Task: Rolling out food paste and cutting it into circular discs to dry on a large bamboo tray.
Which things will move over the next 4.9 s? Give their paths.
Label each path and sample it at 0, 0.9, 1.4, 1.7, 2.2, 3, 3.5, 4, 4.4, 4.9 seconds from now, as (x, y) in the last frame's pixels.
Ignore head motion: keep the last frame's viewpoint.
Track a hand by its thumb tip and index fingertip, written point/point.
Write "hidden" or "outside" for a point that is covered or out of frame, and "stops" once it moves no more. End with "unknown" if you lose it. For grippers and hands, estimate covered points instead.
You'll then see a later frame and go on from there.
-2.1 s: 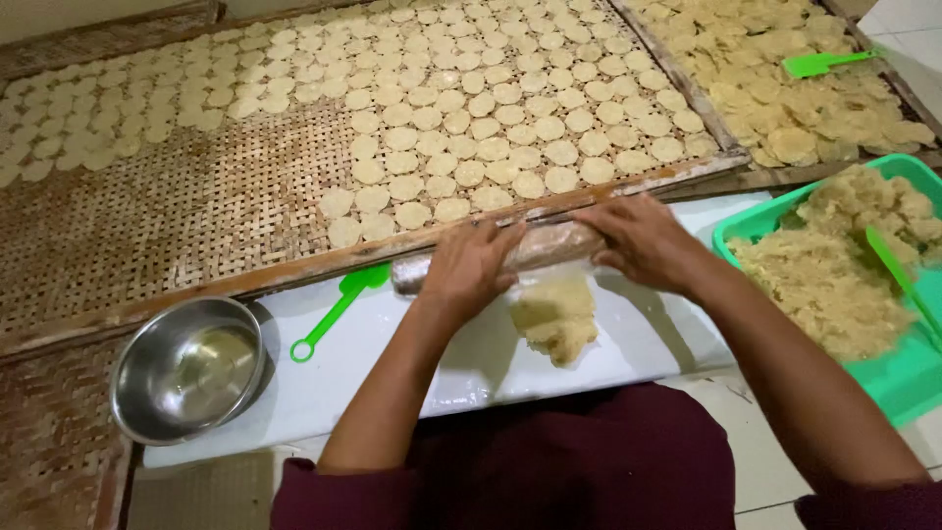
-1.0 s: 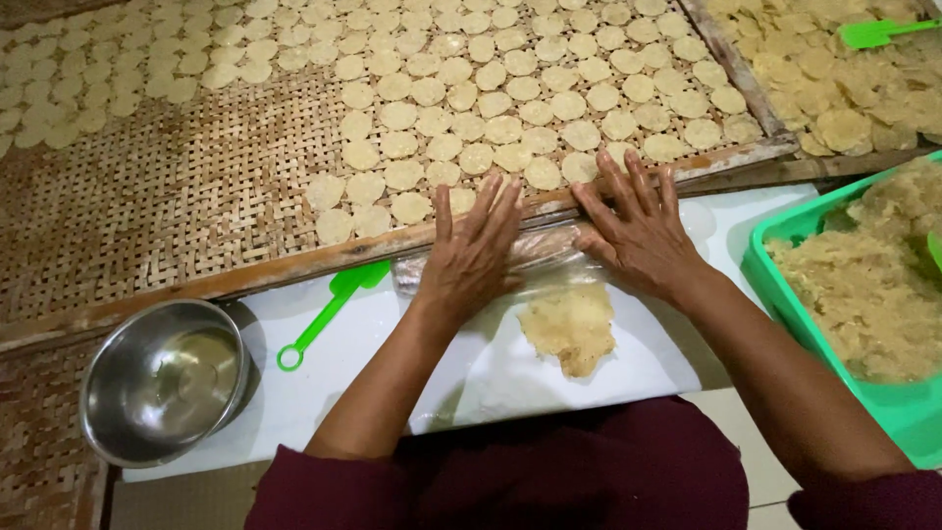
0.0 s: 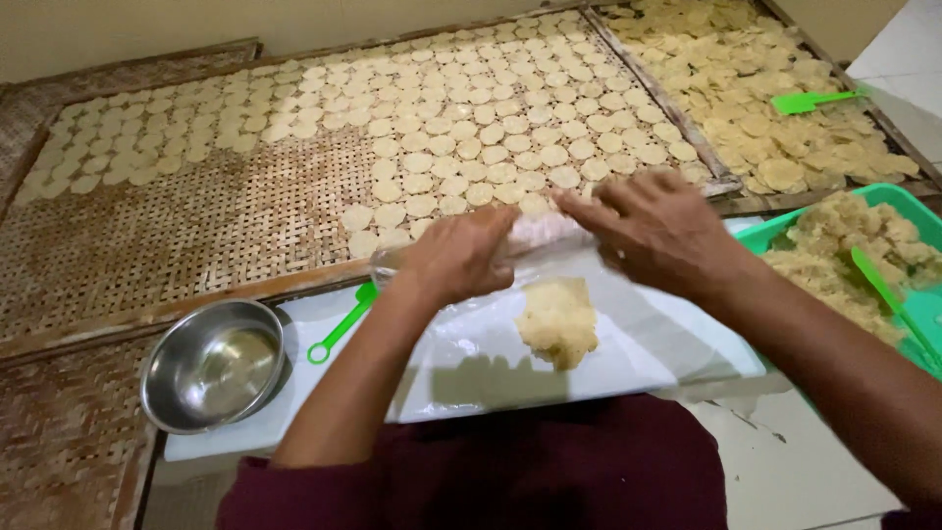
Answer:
plastic-wrapped wooden rolling pin: (515, 241) (518, 303) (524, 265) (521, 286) (511, 289) (412, 328) stops
small clear plastic cutter cup: (654, 229) (654, 229) (654, 229) (654, 229) (654, 238) (654, 251) (586, 266) (531, 291) stops
left hand: (500, 269)/(504, 226) (513, 313)/(548, 289) (507, 242)/(521, 193) (523, 287)/(532, 241) (499, 313)/(497, 273) (441, 318)/(478, 288) (468, 293)/(481, 289) (466, 300)/(465, 281) stops
right hand: (605, 236)/(571, 197) (572, 282)/(562, 248) (568, 209)/(567, 173) (573, 250)/(564, 214) (568, 309)/(546, 254) (660, 265)/(646, 237) (591, 284)/(569, 250) (549, 308)/(522, 278) stops

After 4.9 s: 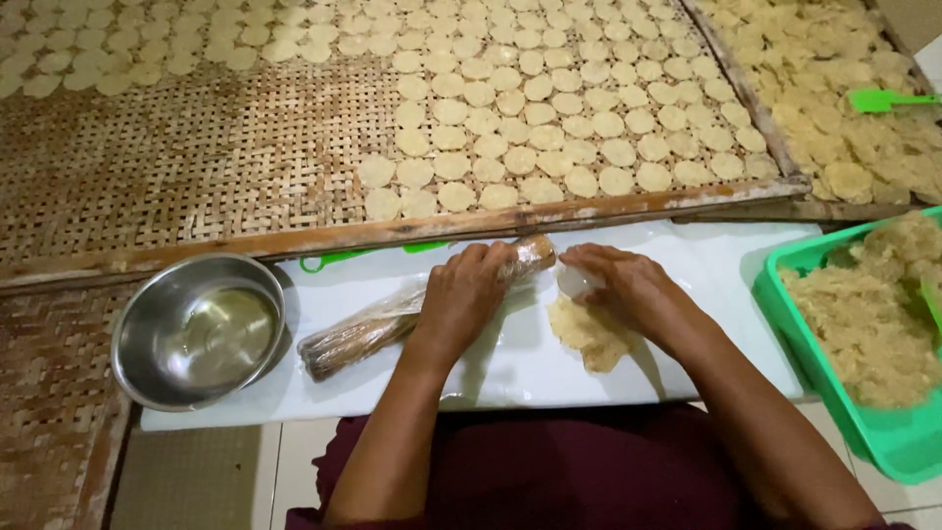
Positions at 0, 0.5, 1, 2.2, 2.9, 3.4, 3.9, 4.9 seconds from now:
small clear plastic cutter cup: (578, 280) (579, 280) (674, 261) (681, 263) (681, 263) (681, 263) (681, 263) hidden
thin round paste disc: hidden hidden (576, 282) (576, 280) (578, 279) (613, 260) (611, 228) (334, 145)
left hand: (503, 282)/(505, 260) (501, 287)/(507, 262) (493, 286)/(505, 259) (499, 284)/(508, 262) (499, 285)/(512, 261) (501, 281)/(508, 261) (493, 279)/(507, 262) (500, 301)/(516, 264)
right hand: (589, 302)/(567, 262) (590, 307)/(569, 266) (677, 288)/(668, 244) (596, 287)/(585, 282) (600, 283)/(578, 253) (625, 248)/(618, 214) (621, 211)/(609, 198) (344, 115)/(330, 120)

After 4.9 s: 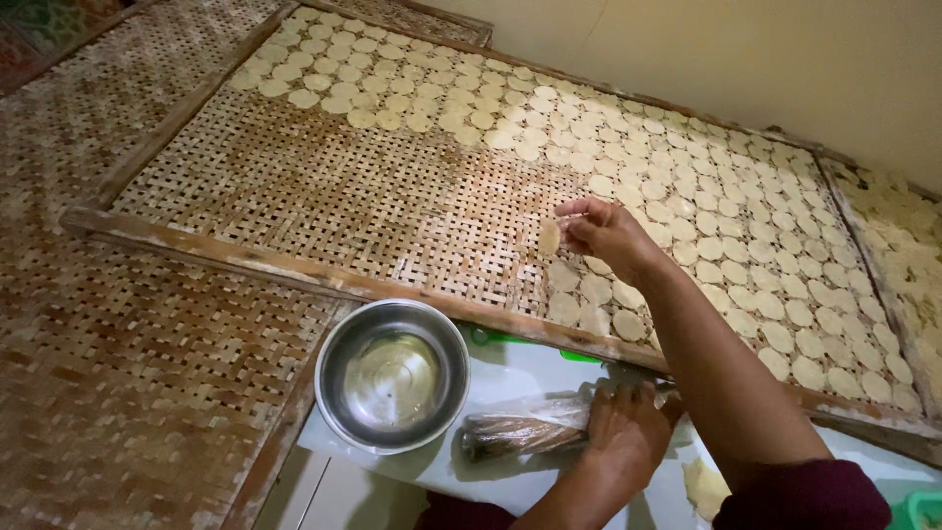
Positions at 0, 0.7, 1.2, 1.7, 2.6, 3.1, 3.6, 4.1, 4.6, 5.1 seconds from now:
thin round paste disc: (549, 238) (565, 246) (569, 246) (571, 251) (571, 245) (559, 235) (567, 243) stops
left hand: (652, 438)/(673, 406) (654, 440)/(677, 416) (654, 438)/(673, 414) (660, 435)/(679, 408) (661, 434)/(674, 413) (654, 441)/(677, 414) (665, 431)/(678, 409) (663, 436)/(683, 409) (664, 435)/(681, 404) (678, 426)/(688, 408)
right hand: (571, 218)/(556, 218) (589, 250)/(572, 231) (595, 244)/(578, 231) (588, 243)/(576, 235) (588, 240)/(570, 218) (608, 230)/(575, 190) (592, 263)/(571, 223) (598, 253)/(581, 243) (578, 243)/(574, 237) (586, 248)/(589, 231)

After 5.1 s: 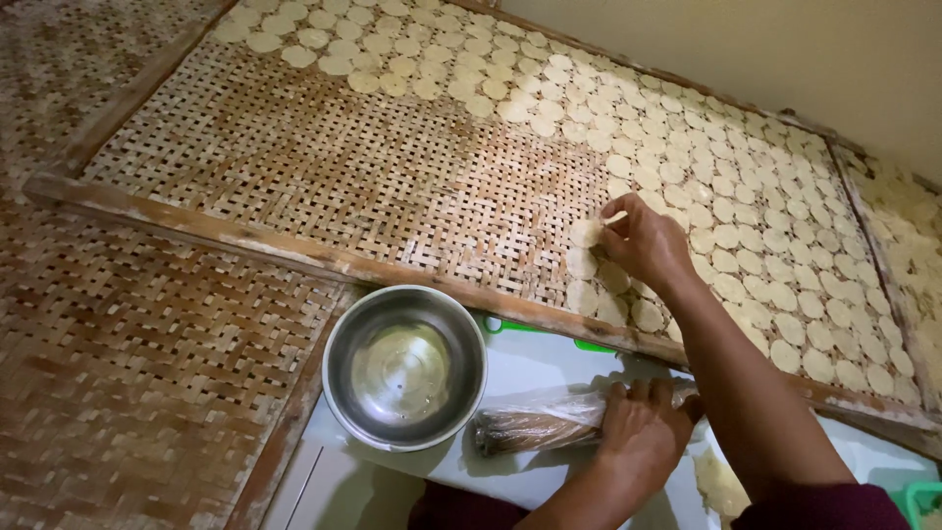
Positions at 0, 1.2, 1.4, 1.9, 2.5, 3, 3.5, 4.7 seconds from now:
thin round paste disc: (586, 233) (551, 215) (551, 215) (554, 219) (570, 203) (568, 195) (583, 228) (583, 232)
left hand: (683, 424)/(692, 406) (663, 435)/(695, 407) (668, 430)/(685, 409) (668, 435)/(684, 406) (682, 426)/(691, 409) (668, 433)/(687, 415) (677, 431)/(686, 413) (671, 439)/(684, 419)
right hand: (601, 236)/(605, 219) (611, 230)/(599, 182) (617, 218)/(596, 189) (552, 234)/(549, 205) (590, 196)/(580, 184) (581, 187)/(579, 179) (604, 224)/(599, 224) (606, 251)/(582, 204)

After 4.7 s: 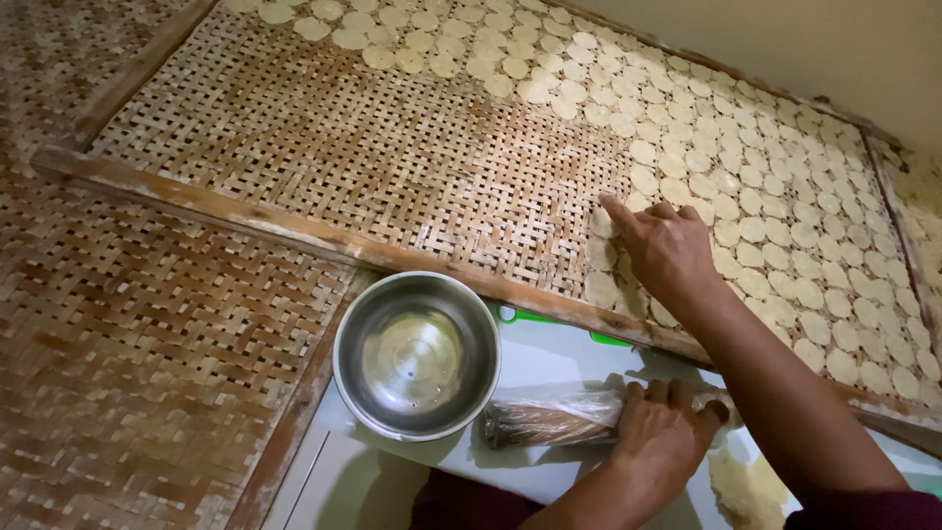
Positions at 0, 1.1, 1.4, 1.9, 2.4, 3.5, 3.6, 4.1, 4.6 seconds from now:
plastic-wrapped wooden rolling pin: (609, 417) (612, 418) (615, 417) (618, 405) (619, 415) (624, 428) (618, 423) (749, 489) (783, 465)
small clear plastic cutter cup: hidden hidden hidden (826, 439) hidden (855, 475) (853, 474) (893, 483) (893, 483)
left hand: (688, 438)/(702, 418) (693, 433)/(705, 414) (710, 427)/(714, 415) (700, 432)/(701, 406) (698, 451)/(713, 418) (682, 443)/(709, 393) (675, 438)/(701, 386) outside/(822, 486) (815, 465)/(839, 434)
right hand: (628, 243)/(605, 193) (622, 247)/(617, 195) (660, 239)/(622, 179) (439, 353)/(394, 321) (682, 351)/(685, 335) (881, 501)/(900, 464) (879, 504)/(880, 470) outside/(864, 457) (853, 500)/(860, 457)

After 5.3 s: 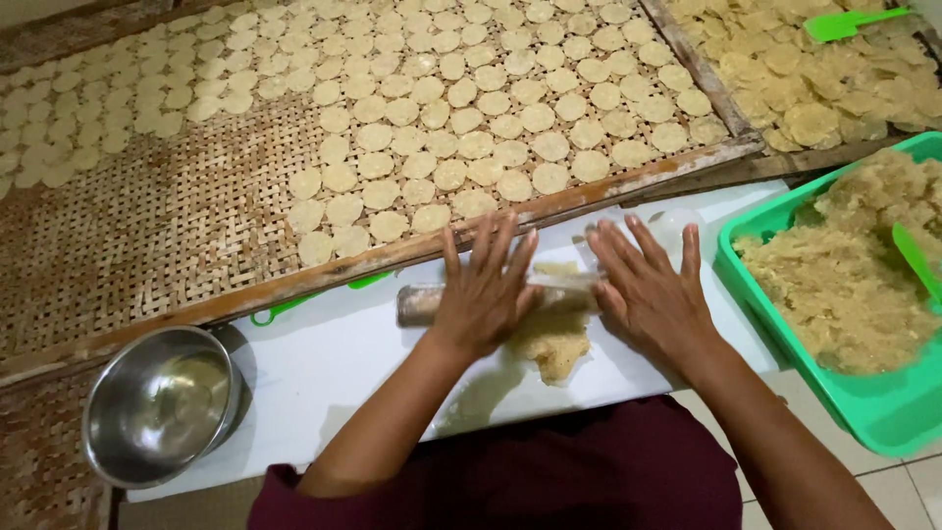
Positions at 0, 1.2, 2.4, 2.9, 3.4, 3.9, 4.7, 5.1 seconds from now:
plastic-wrapped wooden rolling pin: (518, 300) (477, 299) (382, 327) stops
small clear plastic cutter cup: (677, 233) (677, 233) (555, 287) (556, 294) (560, 289) (567, 283) hidden hidden
left hand: (535, 284)/(532, 234) (487, 316)/(480, 271) (423, 327)/(421, 283) (418, 328)/(413, 287) stops
right hand: (599, 284)/(592, 234) (670, 253)/(668, 198) (567, 309)/(536, 281) (567, 310)/(534, 280) (572, 310)/(537, 278) (574, 305)/(548, 268) (587, 264)/(571, 256) (567, 267)/(541, 276)

